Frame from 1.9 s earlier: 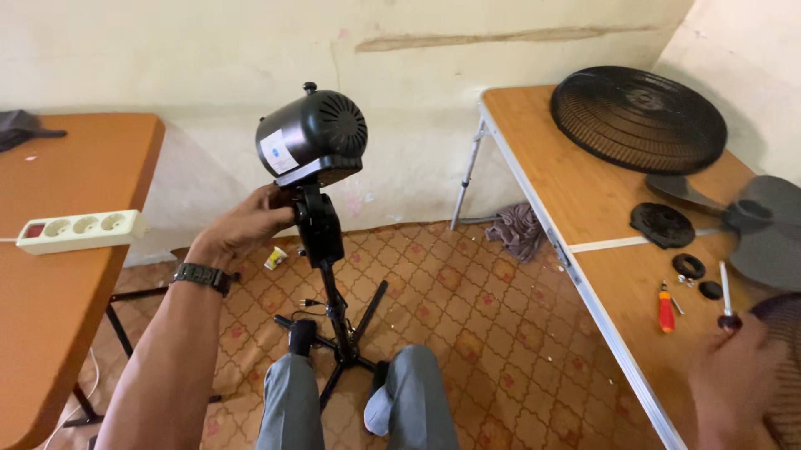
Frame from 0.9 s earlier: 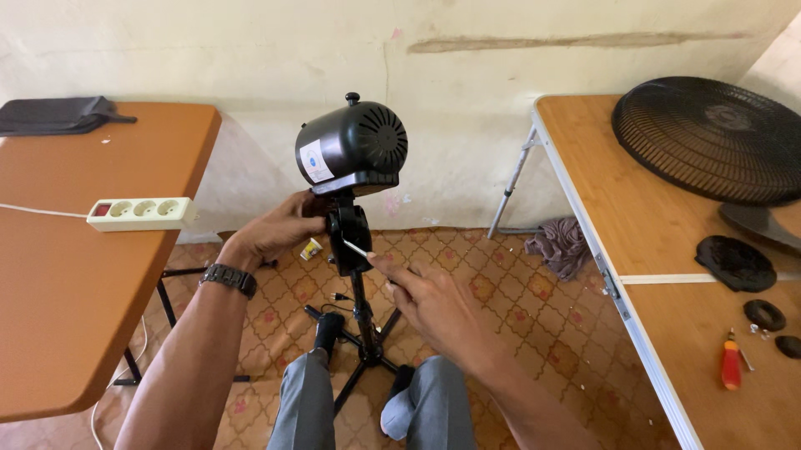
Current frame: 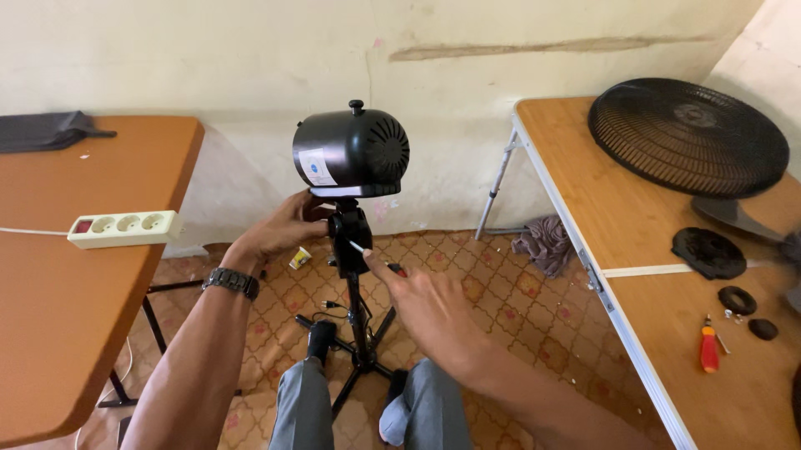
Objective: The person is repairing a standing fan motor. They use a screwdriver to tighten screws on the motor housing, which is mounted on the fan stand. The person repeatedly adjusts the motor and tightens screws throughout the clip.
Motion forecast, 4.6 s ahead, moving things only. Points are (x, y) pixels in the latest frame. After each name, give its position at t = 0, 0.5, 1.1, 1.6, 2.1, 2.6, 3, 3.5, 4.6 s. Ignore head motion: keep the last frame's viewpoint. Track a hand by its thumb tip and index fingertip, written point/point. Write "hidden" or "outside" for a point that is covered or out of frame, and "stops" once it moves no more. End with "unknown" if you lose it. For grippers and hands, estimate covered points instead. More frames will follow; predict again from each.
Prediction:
black fan motor on its stand: (352, 153) (361, 168) (368, 162) (353, 173) (349, 173) (344, 170) (356, 171) (364, 173) (367, 176)
large red and black screwdriver: (393, 267) (396, 270) (473, 246) (365, 129) (356, 132) (355, 124) (386, 130) (405, 120) (421, 138)
left hand: (335, 226)/(342, 194) (340, 224)/(343, 197) (341, 226)/(346, 194) (337, 231)/(349, 199) (335, 235)/(349, 192) (339, 234)/(349, 194) (354, 234)/(356, 195) (371, 239)/(359, 202) (400, 234)/(357, 201)
right hand: (407, 291)/(373, 249) (403, 284)/(374, 249) (472, 253)/(444, 206) (359, 150)/(342, 95) (347, 152)/(333, 93) (344, 142)/(335, 87) (372, 147)/(368, 89) (392, 136)/(391, 80) (405, 149)/(413, 93)

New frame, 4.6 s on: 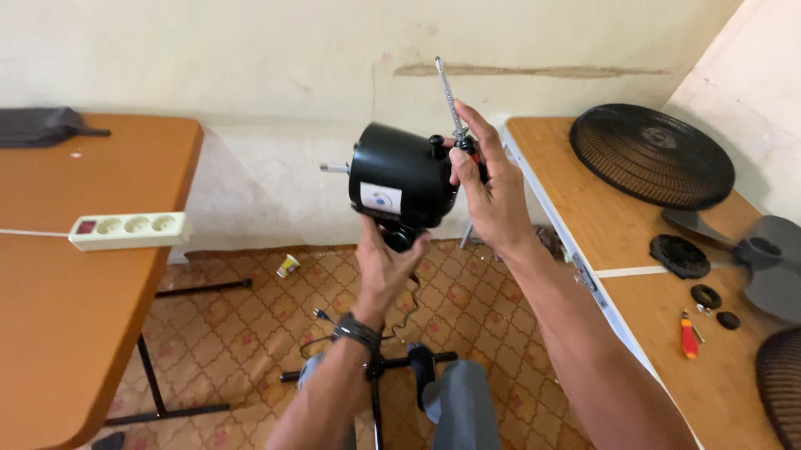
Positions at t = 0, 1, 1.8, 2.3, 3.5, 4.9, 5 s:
black fan motor on its stand: (402, 176) (393, 177) (409, 180) (409, 178) (419, 170) (432, 170) (432, 168)
large red and black screwdriver: (464, 143) (447, 151) (587, 176) (765, 391) hidden (729, 374) (729, 374)
long silver bolt: (698, 334) (698, 334) (698, 334) (698, 334) hidden (431, 224) (429, 223)
left hand: (423, 231)/(380, 201) (423, 233)/(372, 202) (419, 235)/(378, 197) (425, 234)/(383, 198) (437, 220)/(392, 202) (440, 219)/(396, 195) (441, 220)/(398, 194)
right hand: (450, 152)/(458, 103) (438, 158)/(445, 104) (569, 182)/(598, 137) (750, 387)/(780, 388) (702, 334)/(704, 330) (428, 239)/(440, 235) (427, 237)/(439, 232)

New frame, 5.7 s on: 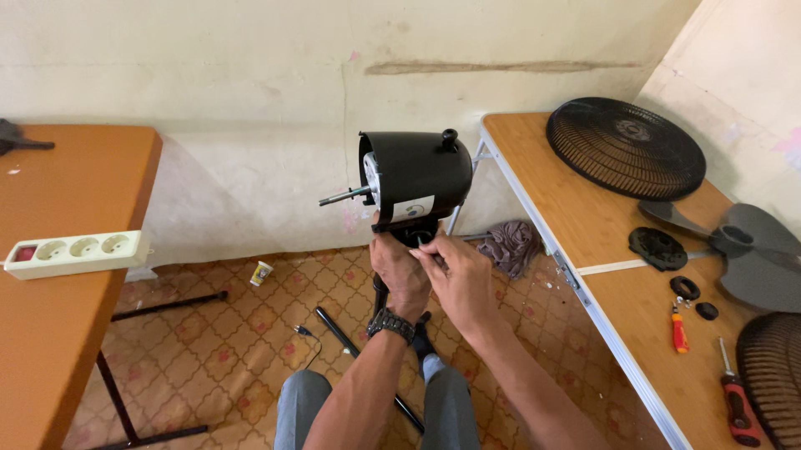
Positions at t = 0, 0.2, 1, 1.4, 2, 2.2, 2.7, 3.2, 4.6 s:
long silver bolt: (419, 244) (419, 243) (423, 243) (423, 239) (430, 87) (412, 89) (429, 97) (440, 102) (415, 240)
left hand: (427, 232)/(382, 209) (426, 232)/(383, 206) (422, 229)/(384, 204) (435, 223)/(388, 212) (442, 231)/(387, 208) (443, 228)/(388, 218) (447, 220)/(385, 215) (440, 225)/(386, 209) (435, 226)/(380, 205)
right hand: (414, 253)/(426, 248) (415, 252)/(426, 248) (422, 255)/(433, 252) (418, 247)/(430, 245) (434, 84)/(445, 89) (419, 95)/(432, 100) (435, 101)/(449, 108) (445, 109)/(459, 116) (416, 252)/(428, 247)

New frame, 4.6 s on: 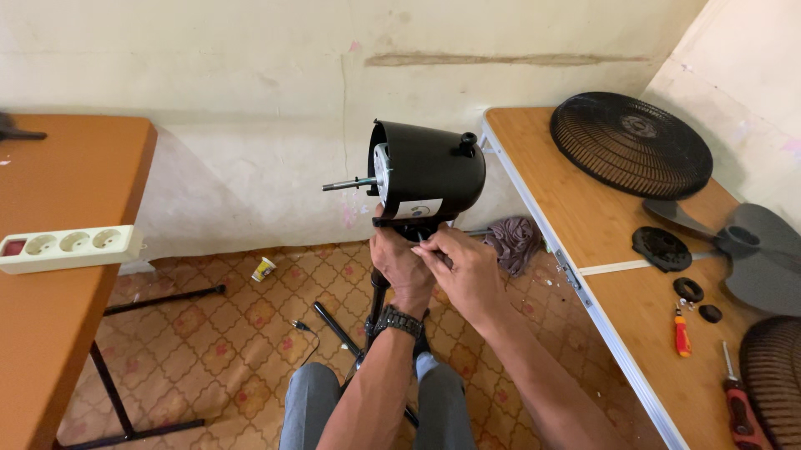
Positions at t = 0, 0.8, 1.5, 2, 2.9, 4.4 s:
black fan motor on its stand: (427, 171) (427, 163) (424, 174) (418, 170) (418, 165) (406, 146)
long silver bolt: (421, 241) (419, 234) (420, 242) (417, 235) (506, 168) hidden
right hand: (420, 253)/(432, 248) (413, 244)/(429, 239) (413, 249)/(430, 244) (412, 245)/(429, 242) (535, 166)/(532, 167) (431, 194)/(427, 198)

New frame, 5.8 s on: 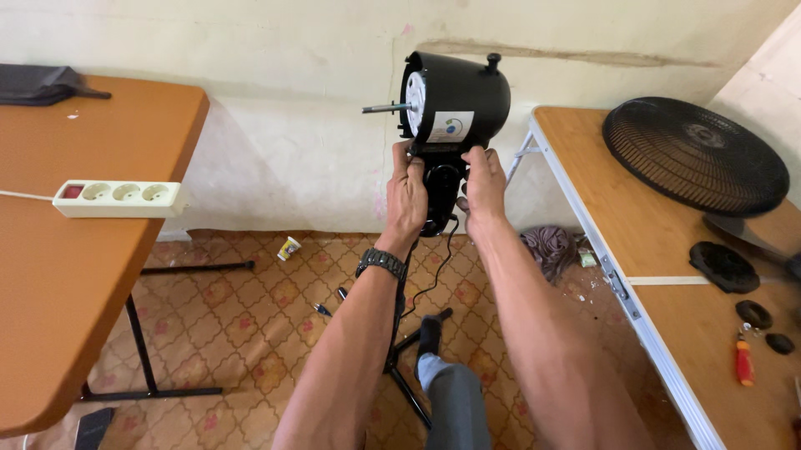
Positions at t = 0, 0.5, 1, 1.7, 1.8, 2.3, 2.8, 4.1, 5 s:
black fan motor on its stand: (456, 103) (466, 108) (480, 125) stops
long silver bolt: hidden hidden hidden hidden hidden hidden hidden (466, 208) (446, 207)
left hand: (414, 158)/(417, 140) (411, 157)/(418, 144) (412, 162)/(420, 145) (459, 201)/(414, 140) (467, 192)/(415, 140) (474, 181)/(413, 148) (473, 182)/(416, 148) (470, 180)/(418, 151) (458, 186)/(420, 150)
right hand: (472, 149)/(469, 160) (466, 161)/(465, 165) (466, 173)/(471, 161) (460, 178)/(468, 162) (460, 179)/(466, 164) (463, 181)/(471, 169) (464, 181)/(467, 181) (451, 209)/(451, 190) (449, 202)/(448, 203)

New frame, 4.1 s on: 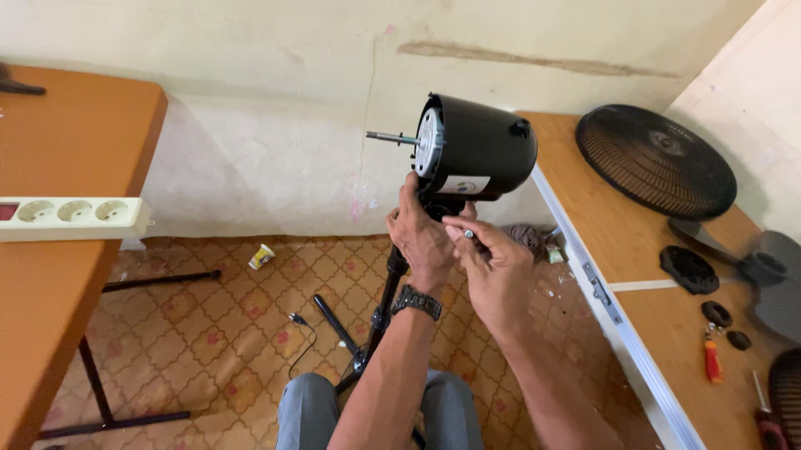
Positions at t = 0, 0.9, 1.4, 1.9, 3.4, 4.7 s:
long silver bolt: (468, 234) (445, 230) (445, 220) (443, 222) (444, 217) (680, 314)
right hand: (453, 235)/(452, 215) (449, 226)/(447, 227) (445, 225)/(447, 215) (443, 227)/(450, 222) (441, 229)/(451, 225) (671, 320)/(685, 319)

